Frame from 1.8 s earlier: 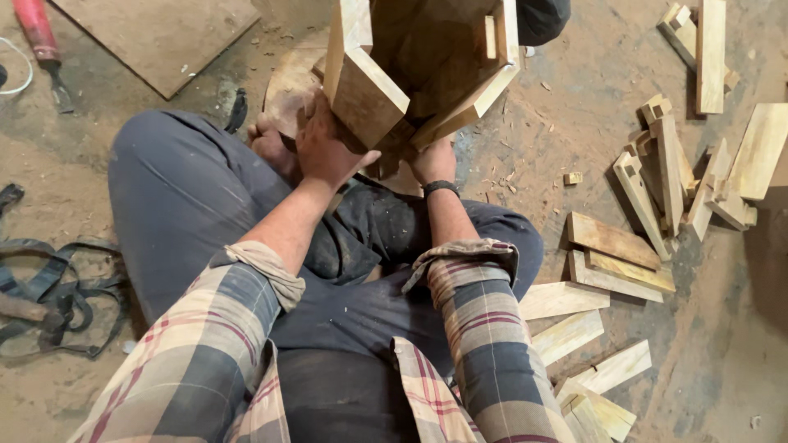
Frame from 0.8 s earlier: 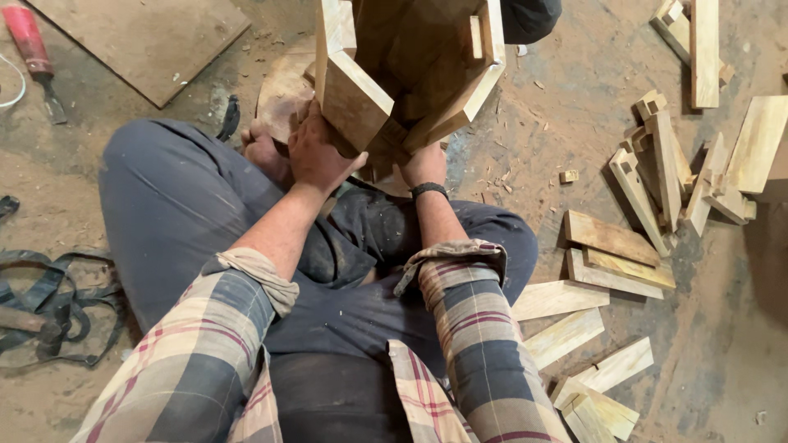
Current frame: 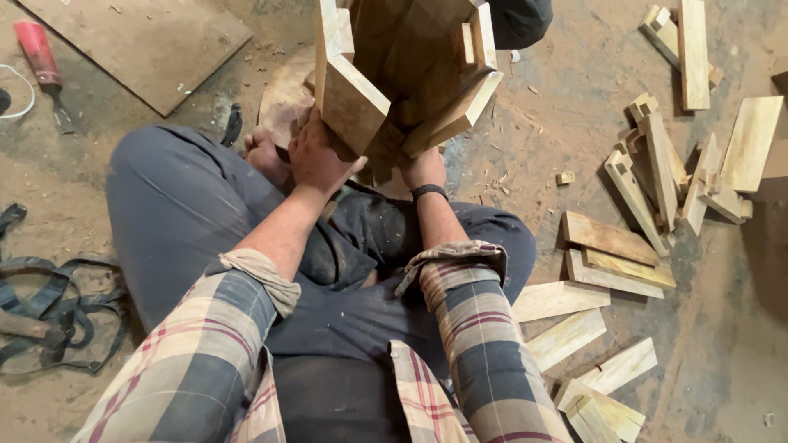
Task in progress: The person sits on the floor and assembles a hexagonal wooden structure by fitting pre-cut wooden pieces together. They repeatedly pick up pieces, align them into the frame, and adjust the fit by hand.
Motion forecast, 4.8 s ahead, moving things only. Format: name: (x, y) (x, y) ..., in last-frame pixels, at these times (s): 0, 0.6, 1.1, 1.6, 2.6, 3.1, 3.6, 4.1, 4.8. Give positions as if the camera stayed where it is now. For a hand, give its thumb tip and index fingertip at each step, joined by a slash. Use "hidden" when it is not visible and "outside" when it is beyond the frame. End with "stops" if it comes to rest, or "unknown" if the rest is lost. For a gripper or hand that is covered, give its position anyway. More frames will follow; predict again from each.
octagonal wooden stave frame: (406, 79) (410, 70) (410, 69) (408, 67) (398, 74) (394, 74) (399, 67) stops
left hand: (365, 159)/(312, 100) (288, 129)/(263, 102) (298, 111)/(278, 100) (297, 111)/(287, 101) (304, 112)/(289, 102) (305, 116)/(290, 104) (303, 120)/(299, 103) (313, 123)/(302, 107) (315, 128)/(306, 106)
right hand: (394, 147)/(414, 133) (393, 154)/(415, 137) (434, 118)/(473, 105) (432, 116)/(495, 92) (416, 139)/(435, 108) (421, 139)/(466, 90) (446, 135)/(503, 62) (461, 131)/(491, 90) (488, 145)/(521, 92)

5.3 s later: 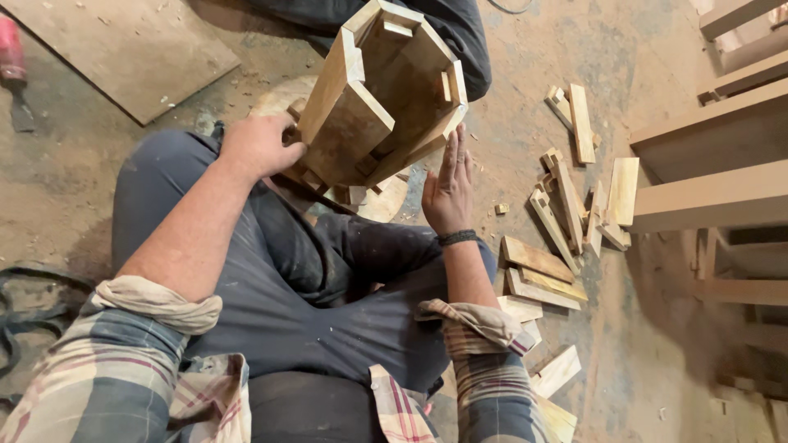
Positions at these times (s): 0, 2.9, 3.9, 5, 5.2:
right hand: (435, 174)/(459, 132) (462, 207)/(471, 218) (476, 203)/(475, 215) (462, 207)/(464, 213) (462, 209)/(464, 214)

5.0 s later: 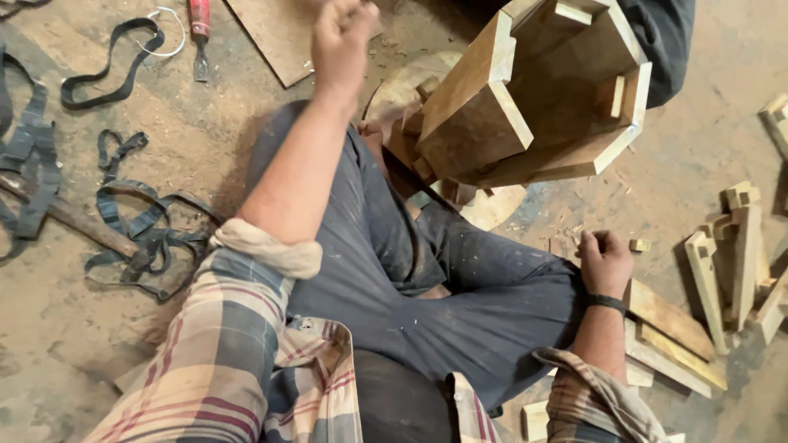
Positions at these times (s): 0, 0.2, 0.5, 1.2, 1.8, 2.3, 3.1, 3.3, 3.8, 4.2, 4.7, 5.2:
octagonal wooden stave frame: (536, 96) (536, 96) (536, 96) (536, 96) (536, 96) (536, 96) (540, 102) (544, 96) (544, 95) (543, 96) (538, 98) (522, 105)
long wooden stave with end blocks: hidden hidden outside outside outside outside (536, 205) (527, 190) (516, 178) (520, 173) (523, 168) (503, 165)
left hand: (376, 3)/(365, 1) outside outside (353, 90)/(365, 74) (734, 328)/(739, 302) (539, 155)/(553, 109) (494, 125)/(511, 105) (493, 125)/(511, 107) (493, 132)/(512, 105) (492, 158)/(513, 106) (497, 155)/(510, 103) (475, 144)/(498, 95)
right hand: (587, 233)/(587, 239) (586, 234)/(587, 241) (586, 235)/(588, 242) (561, 246)/(576, 240) (711, 340)/(781, 329) outside (600, 222)/(592, 191) (583, 203)/(577, 170) (551, 184)/(540, 154) (538, 185)/(537, 148) (535, 172)/(530, 137) (514, 162)/(516, 144)

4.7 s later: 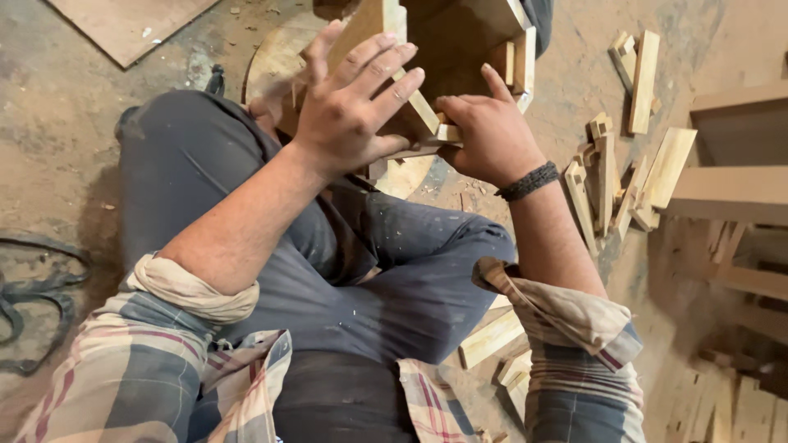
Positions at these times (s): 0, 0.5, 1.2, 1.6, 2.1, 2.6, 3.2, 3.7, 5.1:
long wooden stave with end blocks: (431, 140) (412, 141) (408, 142) (427, 145) (429, 144) (435, 141) (421, 141) (415, 132) (438, 149)
left hand: (405, 134)/(412, 80) (380, 122)/(397, 70) (376, 114)/(391, 56) (391, 131)/(370, 31) (394, 153)/(338, 9) (392, 157)/(340, 12) (377, 149)/(326, 13) (372, 143)/(335, 28) (55, 232)/outside
right hand: (443, 143)/(433, 108) (422, 136)/(421, 118) (412, 128)/(416, 94) (482, 141)/(537, 95) (485, 140)/(498, 95) (479, 155)/(490, 107) (470, 146)/(486, 109) (453, 120)/(491, 96) (485, 152)/(490, 145)

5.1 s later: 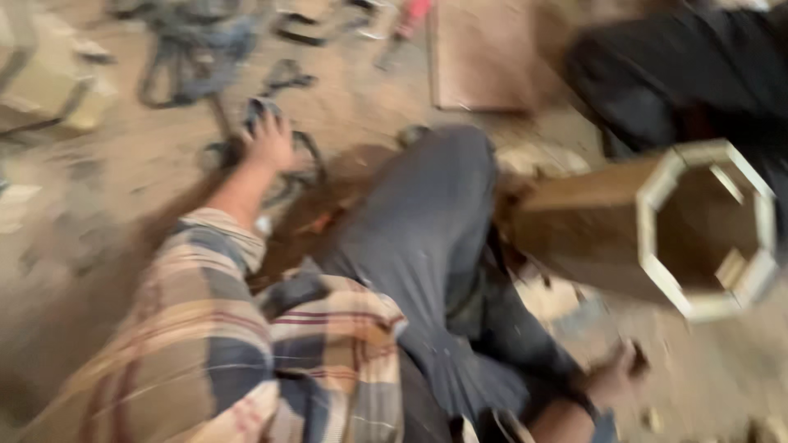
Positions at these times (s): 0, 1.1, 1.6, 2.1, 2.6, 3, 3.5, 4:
black rubber band loop: (261, 121) (277, 121) (259, 135) (581, 306) outside outside (666, 278) (616, 279)
left hand: (315, 156)/(291, 107) (265, 83)/(275, 95) (340, 74)/(344, 97) (540, 266)/(529, 246) (660, 146)/(661, 149) (666, 163)/(673, 155) (576, 219)/(575, 201) (569, 203)/(566, 200)
right hand: (628, 341)/(636, 340) (610, 341)/(588, 342) (598, 336)/(597, 331) (571, 347)/(589, 341) (736, 291)/(744, 300) (736, 278)/(760, 289) (656, 347)/(685, 359) (596, 335)/(617, 327)

